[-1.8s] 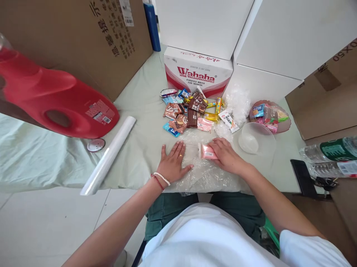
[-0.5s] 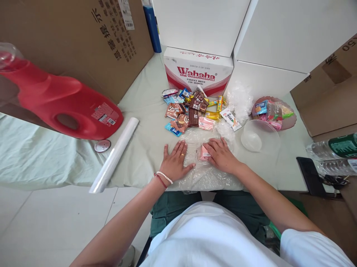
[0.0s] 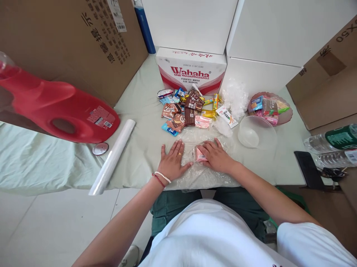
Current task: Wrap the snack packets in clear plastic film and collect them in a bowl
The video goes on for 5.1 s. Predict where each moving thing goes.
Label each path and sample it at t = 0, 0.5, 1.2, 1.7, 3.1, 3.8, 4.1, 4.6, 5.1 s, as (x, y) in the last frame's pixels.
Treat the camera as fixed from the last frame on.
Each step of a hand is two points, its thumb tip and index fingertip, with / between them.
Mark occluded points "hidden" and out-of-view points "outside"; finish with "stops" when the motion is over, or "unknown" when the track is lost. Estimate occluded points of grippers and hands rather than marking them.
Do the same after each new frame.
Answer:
clear plastic film sheet: (202, 162) (203, 162) (204, 159) (202, 150) (204, 150) (201, 154) (202, 158) (205, 158) (195, 157)
left hand: (192, 161)/(186, 143) (189, 161)/(184, 142) (187, 178)/(186, 158) (185, 153)/(178, 151) (196, 161)/(198, 154) (194, 165)/(197, 159) (198, 167)/(206, 160) (200, 166)/(206, 161) (177, 157)/(181, 150)
right hand: (202, 160)/(198, 147) (204, 160)/(199, 148) (223, 175)/(217, 171) (222, 148)/(220, 148) (207, 146)/(203, 148) (203, 148)/(199, 151) (203, 147)/(202, 150) (205, 142)/(204, 143) (203, 166)/(192, 163)

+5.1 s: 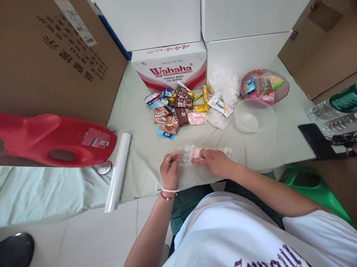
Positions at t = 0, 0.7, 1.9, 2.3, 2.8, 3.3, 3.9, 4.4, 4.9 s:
pink snack packet: (198, 155) (198, 158) (200, 152) (194, 151) (189, 150) (206, 144) (261, 130) (276, 86) (274, 88)
clear plastic film sheet: (195, 155) (195, 158) (205, 152) (193, 150) (187, 150) (204, 143) (260, 129) (276, 86) (274, 88)
left hand: (177, 160)/(180, 151) (165, 157)/(170, 155) (206, 165)/(204, 150) (206, 166)/(205, 151) (179, 178)/(183, 173) (190, 172)/(185, 162) (211, 166)/(209, 155) unknown
right hand: (205, 162)/(194, 161) (199, 165)/(196, 165) (218, 152)/(221, 148) (201, 148)/(201, 149) (186, 154)/(190, 150) (208, 145)/(205, 144) (269, 124)/(262, 122) (284, 74)/(279, 80) (281, 78)/(280, 79)

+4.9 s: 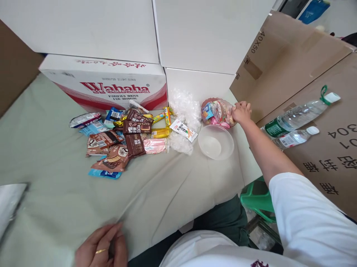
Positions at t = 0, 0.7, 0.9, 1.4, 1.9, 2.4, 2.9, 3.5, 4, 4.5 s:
clear plastic bowl: (216, 142) (227, 149) (231, 164) (225, 166) (225, 96) stops
clear plastic film sheet: (181, 144) (184, 149) (177, 176) (152, 214) (144, 232) (149, 226) (151, 202) (162, 193) (156, 201) (156, 197)
left hand: (121, 234)/(123, 223) (174, 153)/(178, 152) (162, 183)/(166, 180) (132, 223)/(137, 214) (126, 238)/(125, 238) (140, 227)/(137, 238) (114, 221)/(115, 208) (162, 189)/(156, 191) (135, 230)/(125, 212) (113, 207)/(111, 208)
right hand: (235, 108)/(234, 108) (229, 128)/(227, 127) (236, 125)/(233, 122) (238, 182)/(230, 180) (224, 102)/(226, 99) (169, 197)/(165, 176) (177, 176)/(176, 175) (174, 187)/(170, 177) (182, 192)/(180, 185) (186, 190)/(183, 182)

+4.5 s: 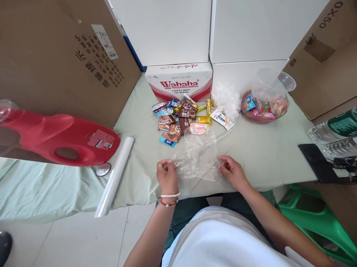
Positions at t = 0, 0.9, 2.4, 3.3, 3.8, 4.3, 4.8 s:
clear plastic film sheet: (197, 160) (225, 150) (199, 155) (200, 163) (202, 164) (206, 166) (207, 166)
left hand: (171, 161)/(169, 162) (230, 160)/(227, 144) (175, 159)/(172, 155) (182, 164)/(185, 160) (185, 171)/(186, 157) (188, 187)/(186, 165) unknown
right hand: (219, 166)/(217, 160) (215, 168)/(209, 164) (224, 161)/(220, 153) (211, 199)/(201, 187) (227, 174)/(220, 169) (201, 130)/(197, 126) (207, 134)/(204, 126)

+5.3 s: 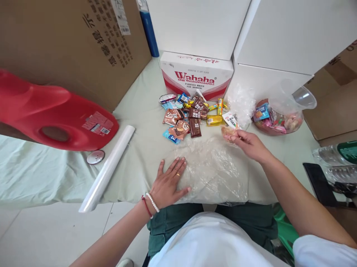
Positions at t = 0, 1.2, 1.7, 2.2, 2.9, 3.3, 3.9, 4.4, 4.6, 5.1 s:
clear plastic film sheet: (214, 171) (212, 173) (211, 173) (209, 172) (206, 172) (209, 174) stops
pink snack packet: (230, 134) (207, 165) (207, 165) (207, 165) (214, 158) (203, 162) stops
tan snack packet: hidden hidden hidden hidden hidden hidden hidden (203, 111) (221, 106) (221, 117)
left hand: (190, 187)/(188, 162) (187, 160)/(181, 148) (177, 151)/(173, 141) (190, 162)/(188, 149) stops
right hand: (231, 136)/(228, 138) (185, 209)/(177, 196) (185, 207)/(178, 192) (191, 197)/(188, 195) (218, 163)/(212, 154) (200, 160)/(200, 160) (207, 129)/(205, 129) (208, 111)/(206, 111) (227, 106)/(225, 106) (209, 120)/(207, 120)

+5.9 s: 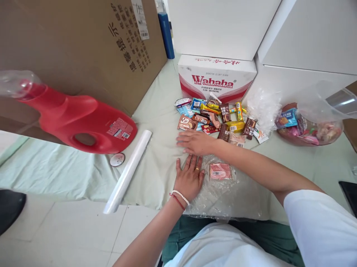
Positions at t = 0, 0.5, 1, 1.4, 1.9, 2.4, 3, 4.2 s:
red snack packet: (209, 129) (209, 129) (209, 129) (209, 129) (209, 129) (209, 129) (209, 129) (219, 168)
right hand: (187, 145)/(181, 143) (209, 109)/(207, 103) (212, 117)/(211, 118) (201, 124)/(201, 116) (211, 103)/(216, 104) (249, 113)/(245, 116) (252, 135)/(252, 135) (217, 175)/(217, 163)

